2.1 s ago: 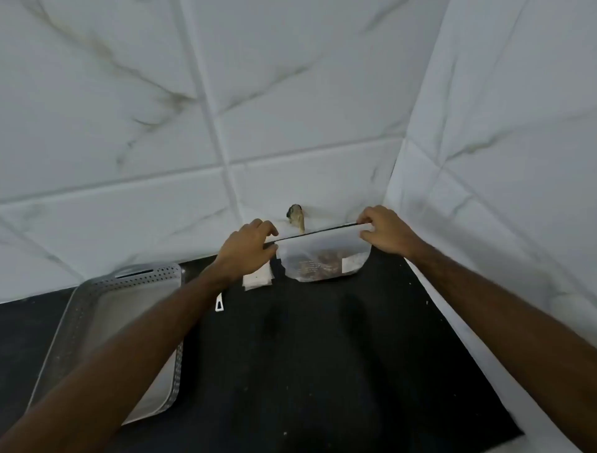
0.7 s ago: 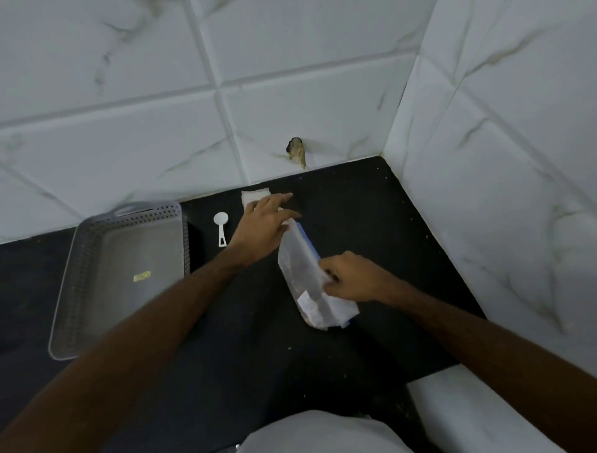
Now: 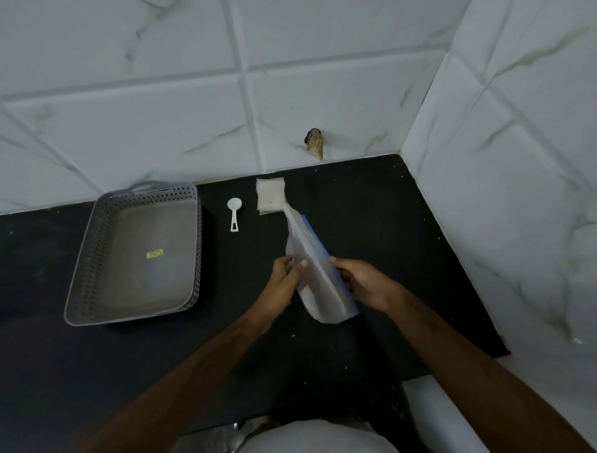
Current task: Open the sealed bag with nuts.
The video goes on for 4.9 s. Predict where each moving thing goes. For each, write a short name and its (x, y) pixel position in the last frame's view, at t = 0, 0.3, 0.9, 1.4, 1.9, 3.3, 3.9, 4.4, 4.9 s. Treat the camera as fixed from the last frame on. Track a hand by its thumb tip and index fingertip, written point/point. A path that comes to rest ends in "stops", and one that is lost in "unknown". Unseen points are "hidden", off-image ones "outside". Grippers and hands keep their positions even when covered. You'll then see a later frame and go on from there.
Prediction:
blue-zip plastic bag of nuts: (317, 271) (330, 248) (305, 267) (304, 254) (306, 254) (308, 254) (312, 232) (308, 236) (324, 242)
left hand: (306, 262)/(295, 256) (308, 247)/(299, 227) (295, 233)/(294, 238) (270, 242)/(278, 241) (286, 212)/(281, 205) (295, 239)/(290, 227) (279, 213)/(295, 209) (310, 263)/(300, 262) (292, 266)/(299, 254)
right hand: (329, 260)/(324, 263) (334, 232)/(329, 223) (289, 257)/(297, 237) (332, 238)/(327, 236) (301, 200)/(313, 180) (310, 226)/(308, 220) (335, 207)/(327, 204) (309, 258)/(323, 257) (339, 259)/(329, 248)

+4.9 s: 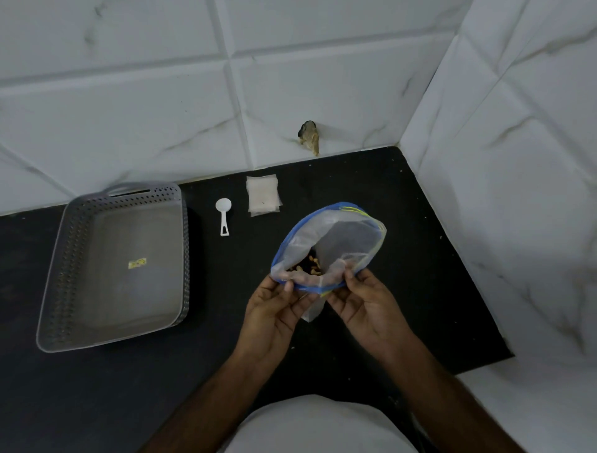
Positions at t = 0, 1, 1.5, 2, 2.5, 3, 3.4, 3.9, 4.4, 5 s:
blue-zip plastic bag of nuts: (326, 254) (316, 263) (317, 257) (322, 258) (316, 260) (319, 260) (317, 260) (318, 254) (316, 267) (322, 258)
left hand: (292, 283)/(299, 268) (302, 222)/(312, 223) (300, 203)/(308, 213) (306, 221)/(300, 233) (299, 224)/(301, 223) (300, 208)/(305, 223) (309, 205)/(309, 220) (305, 211)/(297, 207) (292, 238)/(287, 244) (289, 233)/(301, 229)
right hand: (343, 273)/(332, 260) (325, 207)/(323, 214) (326, 195)/(316, 217) (339, 231)/(339, 226) (339, 224)/(332, 226) (334, 219)/(324, 221) (328, 210)/(325, 215) (332, 213)/(330, 206) (335, 243)/(340, 240) (341, 236)/(332, 236)

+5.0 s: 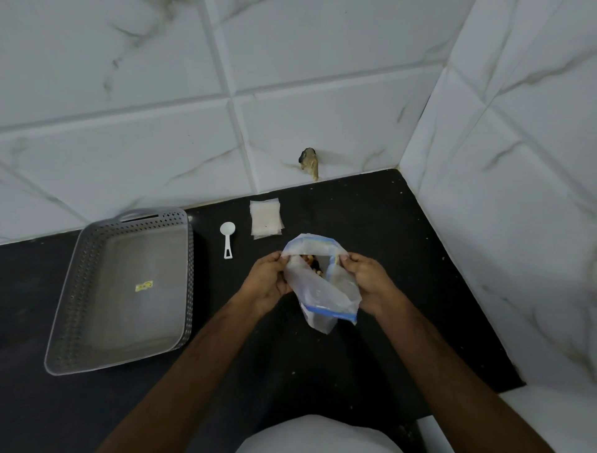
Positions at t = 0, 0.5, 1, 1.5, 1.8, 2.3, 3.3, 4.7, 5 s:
blue-zip plastic bag of nuts: (321, 281) (324, 278) (320, 280) (325, 282) (322, 291) (323, 293) (321, 302) (329, 291) (327, 291)
left hand: (287, 257)/(299, 252) (295, 261)/(289, 241) (297, 244)/(297, 241) (289, 278)/(284, 253) (322, 259)/(327, 236) (309, 250)/(323, 257) (313, 250)/(308, 248) (326, 257)/(324, 254) (307, 257)/(314, 262)
right hand: (340, 259)/(330, 259) (334, 237)/(326, 235) (330, 261)/(339, 235) (345, 252)/(337, 260) (332, 242)/(326, 249) (347, 250)/(341, 243) (333, 264)/(337, 255) (331, 255)/(325, 255) (341, 253)/(346, 246)

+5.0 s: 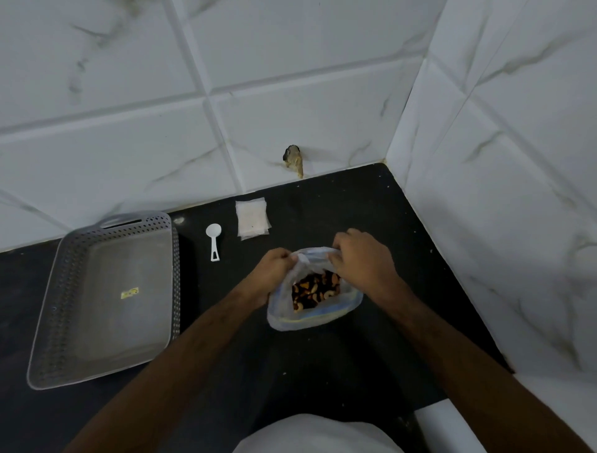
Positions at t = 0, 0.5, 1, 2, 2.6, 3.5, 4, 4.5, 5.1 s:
blue-zip plastic bag of nuts: (314, 290) (314, 295) (315, 294) (319, 289) (323, 283) (326, 299) (328, 303) (323, 280) (326, 286)
left hand: (293, 256)/(301, 262) (296, 277)/(299, 279) (296, 239)/(295, 245) (286, 251)/(290, 248) (316, 268)/(318, 252) (329, 254)/(329, 243) (327, 263)/(321, 247) (294, 243)/(297, 246) (304, 271)/(291, 269)
right hand: (327, 251)/(332, 244) (327, 234)/(326, 248) (310, 237)/(324, 230) (332, 258)/(334, 257) (331, 234)/(324, 258) (337, 247)/(332, 255) (328, 243)/(320, 257) (342, 287)/(349, 274) (325, 262)/(340, 253)

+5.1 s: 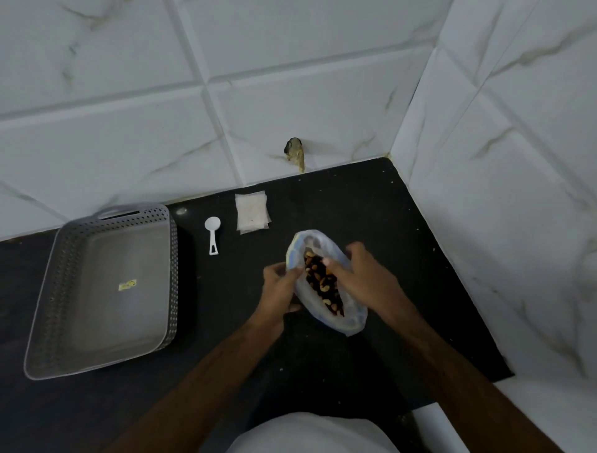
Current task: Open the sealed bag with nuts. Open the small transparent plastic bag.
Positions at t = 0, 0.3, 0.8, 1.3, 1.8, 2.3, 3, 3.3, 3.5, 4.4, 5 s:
blue-zip plastic bag of nuts: (325, 284) (319, 278) (340, 251) (341, 252) (341, 255) (346, 250) stops
small transparent plastic bag: hidden hidden hidden hidden hidden hidden (251, 211) (253, 212) (253, 209) (237, 246) (246, 307)
left hand: (303, 267)/(290, 265) (287, 260)/(297, 256) (313, 213)/(315, 221) (323, 220)/(321, 206) (318, 222)/(315, 209) (242, 230)/(238, 216) (241, 227)/(239, 218) (245, 230)/(243, 218) (238, 227)/(236, 216) (231, 228)/(234, 235) (252, 288)/(243, 283)
right hand: (325, 259)/(340, 250) (330, 234)/(325, 242) (352, 206)/(348, 217) (353, 260)/(366, 230) (353, 245)/(365, 223) (268, 213)/(267, 203) (256, 218)/(269, 212) (257, 221)/(267, 219) (263, 217)/(270, 218) (247, 243)/(250, 237) (256, 289)/(255, 286)

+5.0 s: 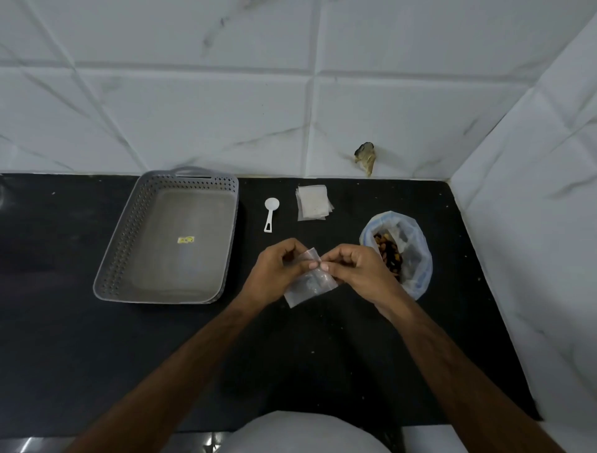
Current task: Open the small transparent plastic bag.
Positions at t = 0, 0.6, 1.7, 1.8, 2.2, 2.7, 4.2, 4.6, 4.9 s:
small transparent plastic bag: (309, 280) (326, 246) (317, 249) (315, 251) (314, 244) (315, 245) (318, 246) (318, 247) (315, 251)
left hand: (317, 265)/(310, 258) (315, 251)/(315, 250) (309, 258)/(300, 259) (310, 258)/(300, 260) (312, 250)/(312, 257) (301, 236)/(313, 243) (300, 247)/(303, 229) (295, 237)/(297, 224) (299, 243)/(298, 231)
right hand: (322, 266)/(320, 263) (320, 258)/(322, 252) (323, 250)/(328, 247) (325, 251)/(326, 249) (323, 252)/(317, 245) (331, 253)/(324, 245) (340, 256)/(327, 253) stops

